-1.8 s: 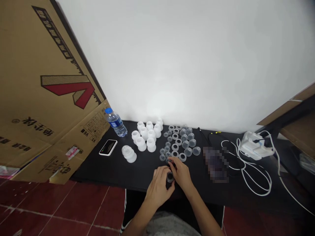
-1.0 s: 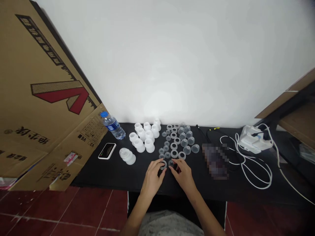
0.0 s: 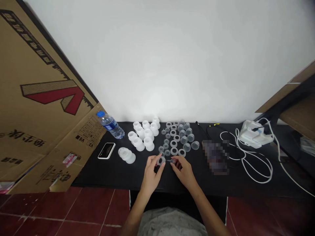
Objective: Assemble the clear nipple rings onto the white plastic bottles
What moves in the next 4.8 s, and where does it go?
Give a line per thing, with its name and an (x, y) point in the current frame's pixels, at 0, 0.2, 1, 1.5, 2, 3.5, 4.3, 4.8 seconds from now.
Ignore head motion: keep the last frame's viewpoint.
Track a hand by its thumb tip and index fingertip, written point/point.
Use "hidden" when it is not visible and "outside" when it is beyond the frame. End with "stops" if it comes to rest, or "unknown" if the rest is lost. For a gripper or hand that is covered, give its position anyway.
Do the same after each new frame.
clear screw ring: (161, 161) (162, 161) (166, 163) (168, 163) stops
left hand: (162, 163)/(162, 154) (163, 164)/(162, 157) (165, 167)/(162, 164) (164, 168)/(167, 164) (164, 166)/(167, 164) (165, 166)/(166, 164) (165, 166)/(167, 167) (165, 166)/(168, 167)
right hand: (173, 163)/(171, 159) (173, 163)/(171, 159) (172, 164)/(171, 158) (172, 164)/(170, 160) (171, 165)/(168, 160) (171, 168)/(168, 161) stops

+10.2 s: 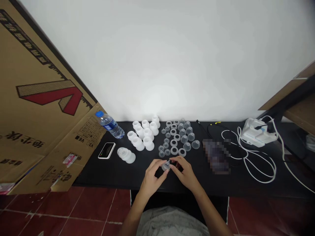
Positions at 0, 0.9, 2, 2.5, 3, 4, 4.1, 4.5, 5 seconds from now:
clear screw ring: (166, 167) (167, 169) (165, 163) (167, 162) (169, 159) (172, 156) (172, 156) (170, 158) (170, 159)
clear silicone nipple: (167, 165) (170, 166) (168, 161) (169, 161) (172, 159) (176, 156) (176, 156) (173, 158) (173, 160)
white plastic bottle: (149, 144) (149, 144) (149, 144) (149, 144) (149, 144) (157, 156) stops
left hand: (166, 170)/(167, 162) (166, 172)/(166, 165) (165, 168)/(164, 161) (163, 166)/(162, 159) (155, 148)/(146, 144) (153, 159)/(151, 152) (151, 158)/(151, 150) stops
right hand: (171, 165)/(169, 160) (174, 161)/(173, 165) (184, 156)/(182, 151) (172, 162)/(170, 162) (174, 159)/(173, 158) (179, 159)/(177, 157) (178, 159)/(177, 158) (176, 160)/(175, 159) (177, 159)/(175, 162)

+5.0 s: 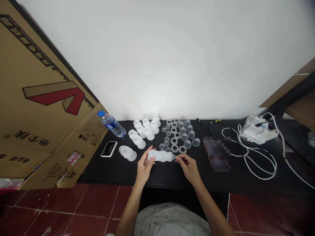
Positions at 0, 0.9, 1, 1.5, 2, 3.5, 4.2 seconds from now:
clear silicone nipple: (174, 157) (175, 159) (175, 159) (176, 160) (176, 161) (173, 153) (173, 151)
clear dome cap: (188, 144) (188, 144) (188, 144) (188, 144) (188, 144) (188, 144) (176, 149)
left hand: (154, 156)/(152, 147) (155, 158)/(154, 149) (155, 158)/(155, 149) (157, 160)/(156, 151) (158, 161)/(157, 152) (154, 158)/(152, 150) (155, 158)/(152, 150)
right hand: (177, 157)/(176, 160) (178, 156)/(180, 168) (179, 156)/(179, 168) (171, 165)/(171, 156) (172, 164)/(170, 158) (185, 151)/(189, 142) (180, 156)/(180, 145)

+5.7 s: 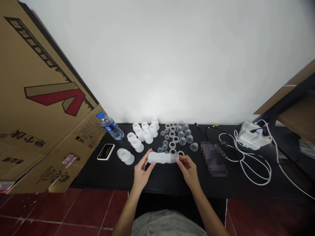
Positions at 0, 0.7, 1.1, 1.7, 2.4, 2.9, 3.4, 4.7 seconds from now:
clear screw ring: (169, 158) (169, 160) (169, 160) (169, 158) (170, 159) (172, 158) (162, 161) (135, 151)
clear silicone nipple: (173, 158) (173, 160) (173, 161) (173, 159) (175, 159) (177, 158) (162, 159) (134, 150)
white plastic bottle: (157, 157) (157, 157) (158, 158) (158, 157) (159, 158) (161, 159) (162, 163) (138, 154)
clear dome cap: (173, 158) (173, 160) (173, 161) (173, 159) (175, 159) (177, 158) (162, 159) (134, 150)
left hand: (154, 162)/(150, 150) (154, 162)/(150, 150) (155, 162)/(151, 150) (154, 161)/(150, 150) (156, 163)/(152, 151) (158, 164)/(155, 153) (164, 167)/(161, 161) (144, 159)/(138, 159)
right hand: (177, 160)/(177, 158) (176, 162)/(177, 163) (175, 163)/(177, 165) (176, 161)/(176, 160) (180, 157)/(178, 157) (182, 157)/(180, 157) (176, 162)/(173, 162) (186, 156)/(184, 159)

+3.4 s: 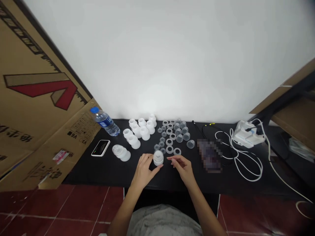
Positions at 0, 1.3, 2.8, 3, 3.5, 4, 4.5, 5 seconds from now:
clear screw ring: (158, 158) (131, 148) stops
clear silicone nipple: (158, 156) (130, 147) stops
white plastic bottle: (158, 160) (134, 151) stops
clear dome cap: (158, 156) (130, 147) stops
clear screw ring: (177, 151) (177, 151) (168, 157) (166, 159) (164, 160) stops
clear silicone nipple: (157, 152) (157, 152) (160, 161) (162, 161) (162, 160) (164, 161) stops
left hand: (160, 164)/(157, 158) (140, 156)/(134, 156) (161, 162)/(162, 158) (162, 164)/(164, 159) (162, 165)/(162, 155) (165, 165)/(164, 158) stops
right hand: (172, 159)/(169, 159) (183, 153)/(180, 156) (169, 161)/(170, 154) (167, 163)/(167, 156) (166, 165)/(166, 160) (169, 160)/(167, 161) (169, 159)/(168, 161) (168, 161)/(166, 160)

